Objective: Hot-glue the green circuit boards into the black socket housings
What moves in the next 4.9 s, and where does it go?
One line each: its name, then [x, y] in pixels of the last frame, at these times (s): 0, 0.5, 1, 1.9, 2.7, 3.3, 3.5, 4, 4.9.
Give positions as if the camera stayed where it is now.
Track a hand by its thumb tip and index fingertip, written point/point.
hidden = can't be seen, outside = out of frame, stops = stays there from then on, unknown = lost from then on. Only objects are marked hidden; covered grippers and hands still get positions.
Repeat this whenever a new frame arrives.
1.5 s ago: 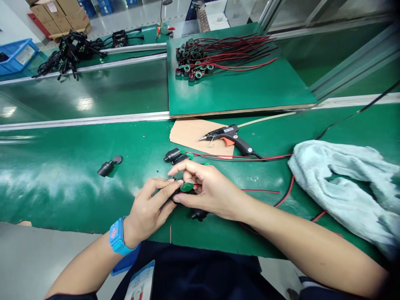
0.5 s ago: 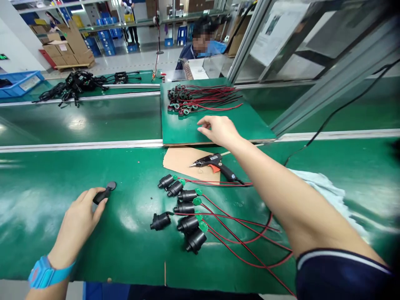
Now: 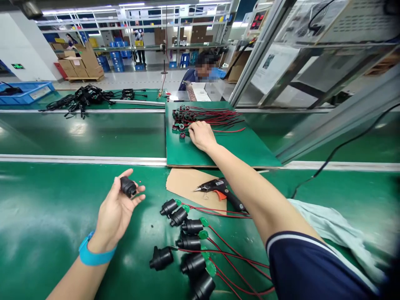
black socket housing: [128, 187] [134, 212] [169, 259] [181, 255] [152, 219] [166, 239] [172, 243] [166, 235] [176, 242]
green circuit board insert with wires: hidden [182, 140] [184, 254] [186, 236] [165, 215] [174, 229] [177, 237] [171, 221] [177, 217]
left hand: [119, 175]/[131, 171] [152, 207]/[144, 201] [185, 270]/[185, 242] [178, 267]/[185, 244] [154, 228]/[157, 214] [164, 240]/[171, 225] [164, 246]/[176, 230] [165, 237]/[169, 221] [178, 228]/[173, 212]
right hand: [190, 130]/[189, 129] [182, 140]/[185, 138] [194, 252]/[188, 245] [193, 239]/[188, 238] [178, 224]/[166, 207] [170, 240]/[164, 224] [171, 246]/[167, 227] [176, 236]/[173, 218] [222, 197]/[226, 192]

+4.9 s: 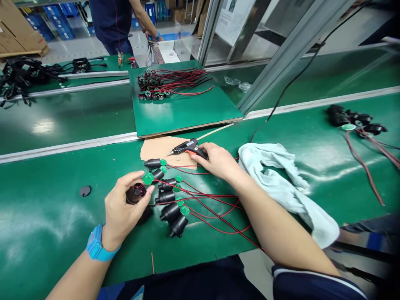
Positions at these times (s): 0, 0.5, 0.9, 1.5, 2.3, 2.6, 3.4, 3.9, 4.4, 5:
hot glue gun: [189, 147] [201, 139] [197, 157] [187, 157] [204, 135] [191, 143] stops
black socket housing: [135, 193] [125, 191] [133, 192] [134, 192] [133, 190] [139, 192] [150, 193] [146, 194] [145, 196] [166, 190]
green circuit board insert with wires: [148, 178] [149, 181] [157, 185] [159, 188] [156, 186] [160, 188] [160, 192] [156, 193] [155, 196] hidden
left hand: [150, 187]/[142, 175] [150, 187]/[144, 179] [157, 193]/[151, 185] [161, 195]/[153, 187] [156, 193]/[150, 186] [160, 195]/[154, 188] [170, 201]/[169, 189] [158, 195]/[169, 187] [157, 197]/[164, 191] [166, 197]/[167, 178]
right hand: [193, 154]/[198, 150] [195, 156]/[202, 145] [192, 166]/[193, 156] [186, 169]/[190, 164] [196, 154]/[207, 135] [185, 169]/[181, 156] [176, 192]/[166, 188] [173, 198]/[164, 197] [171, 200]/[167, 198] [193, 200]/[184, 185]

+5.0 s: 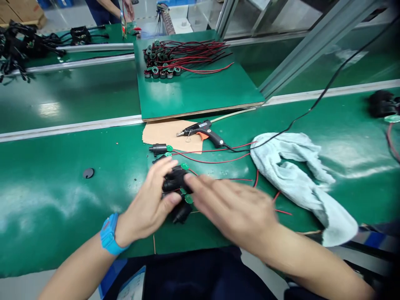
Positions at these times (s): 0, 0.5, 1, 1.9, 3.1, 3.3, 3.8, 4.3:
hot glue gun: [201, 129] [201, 129] [201, 128] [197, 142] [207, 126] [203, 128] stops
black socket housing: hidden [147, 199] [144, 182] [143, 181] [142, 181] [146, 182] [162, 182] [159, 181]
black socket housing: [175, 179] [343, 147] stops
left hand: [171, 185]/[174, 165] [149, 206]/[147, 196] [158, 181]/[154, 168] [162, 179]/[153, 171] [162, 178]/[152, 173] [163, 179]/[155, 174] [172, 186]/[172, 170] [172, 184]/[171, 177]
right hand: [201, 190]/[193, 174] [326, 137]/[359, 126] [209, 132]/[212, 134] [195, 155]/[199, 145] [205, 141]/[212, 126] [201, 145]/[205, 130] [178, 172]/[174, 170] [184, 182]/[170, 176]

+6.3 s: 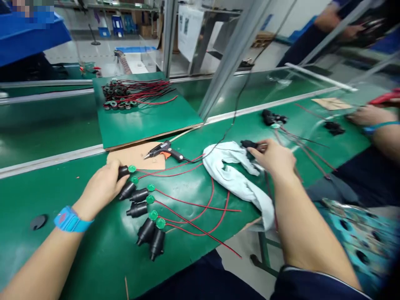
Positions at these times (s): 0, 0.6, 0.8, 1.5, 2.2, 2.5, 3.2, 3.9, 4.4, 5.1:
hot glue gun: [162, 148] [165, 148] [165, 146] [158, 164] [169, 170] [171, 145] [169, 149] stops
black socket housing: [123, 172] [110, 203] [109, 204] [114, 210] [114, 210] [113, 213] [127, 203] [130, 204] [127, 207] [129, 209]
left hand: [128, 175]/[124, 171] [125, 198]/[118, 189] [125, 199]/[117, 190] [135, 207]/[123, 199] [134, 206]/[123, 199] [134, 208]/[122, 201] [135, 208]/[134, 186] [136, 208]/[141, 194] [129, 203]/[137, 197] [132, 207]/[139, 202]
right hand: [249, 147]/[259, 148] [171, 154]/[175, 153] [174, 154]/[175, 151] [161, 177]/[164, 163] [171, 176]/[169, 165] [170, 162]/[177, 145] [145, 193]/[143, 191] [148, 207]/[139, 203] [146, 202]/[141, 195] [142, 208]/[139, 205]

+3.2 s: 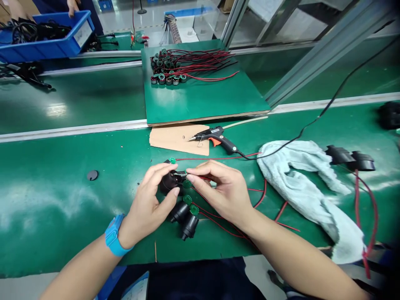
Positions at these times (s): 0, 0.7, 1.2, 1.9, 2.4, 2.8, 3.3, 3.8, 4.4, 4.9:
hot glue gun: [214, 135] [214, 135] [214, 135] [214, 135] [214, 135] [214, 135] [213, 134] [213, 137] [229, 142] [220, 146]
black socket housing: [169, 182] [172, 184] [168, 185] [171, 189] [286, 167] [353, 155] [344, 143] stops
black socket housing: [167, 163] [167, 163] [167, 163] [167, 163] [162, 168] [162, 163] [151, 174] [150, 174] [156, 181] [158, 184]
left hand: [176, 189]/[178, 167] [178, 190]/[183, 176] [172, 183]/[179, 179] [174, 188]/[181, 184] [167, 169]/[162, 161] [168, 166]/[162, 159] [165, 172]/[162, 161] [164, 173]/[159, 163] [171, 180]/[168, 169] [177, 185]/[172, 173]
right hand: [190, 177]/[187, 175] [193, 193]/[182, 185] [189, 186]/[187, 178] [186, 191]/[182, 187] unknown

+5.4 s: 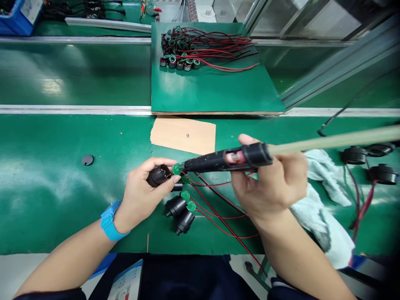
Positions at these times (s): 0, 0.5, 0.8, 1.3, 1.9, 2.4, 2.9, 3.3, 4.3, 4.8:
hot glue gun: [236, 158] [221, 132] [221, 133] [221, 133] [221, 133] [221, 133] [221, 133] [221, 133] [239, 138] [238, 153]
black socket housing: [159, 175] [159, 181] [164, 179] [173, 173] [172, 174] [169, 180] [372, 166] [374, 161] [366, 155] [366, 155]
black socket housing: hidden hidden hidden hidden hidden hidden [177, 171] [182, 162] [160, 175] [167, 181]
left hand: [176, 177]/[174, 166] [176, 180]/[174, 159] [179, 181]/[177, 167] [180, 182]/[184, 165] [176, 174]/[179, 165] [174, 179]/[179, 173] [179, 175]/[175, 166] [184, 166]/[179, 158] [175, 175]/[167, 165] [183, 184]/[176, 173]
right hand: [233, 157]/[234, 138] [214, 152]/[223, 133] [187, 178]/[182, 175] [200, 176]/[190, 173] [192, 182]/[187, 172] [184, 183]/[182, 175] [365, 177]/outside [360, 166]/[387, 170] [226, 156]/[239, 147] [227, 160]/[232, 143]

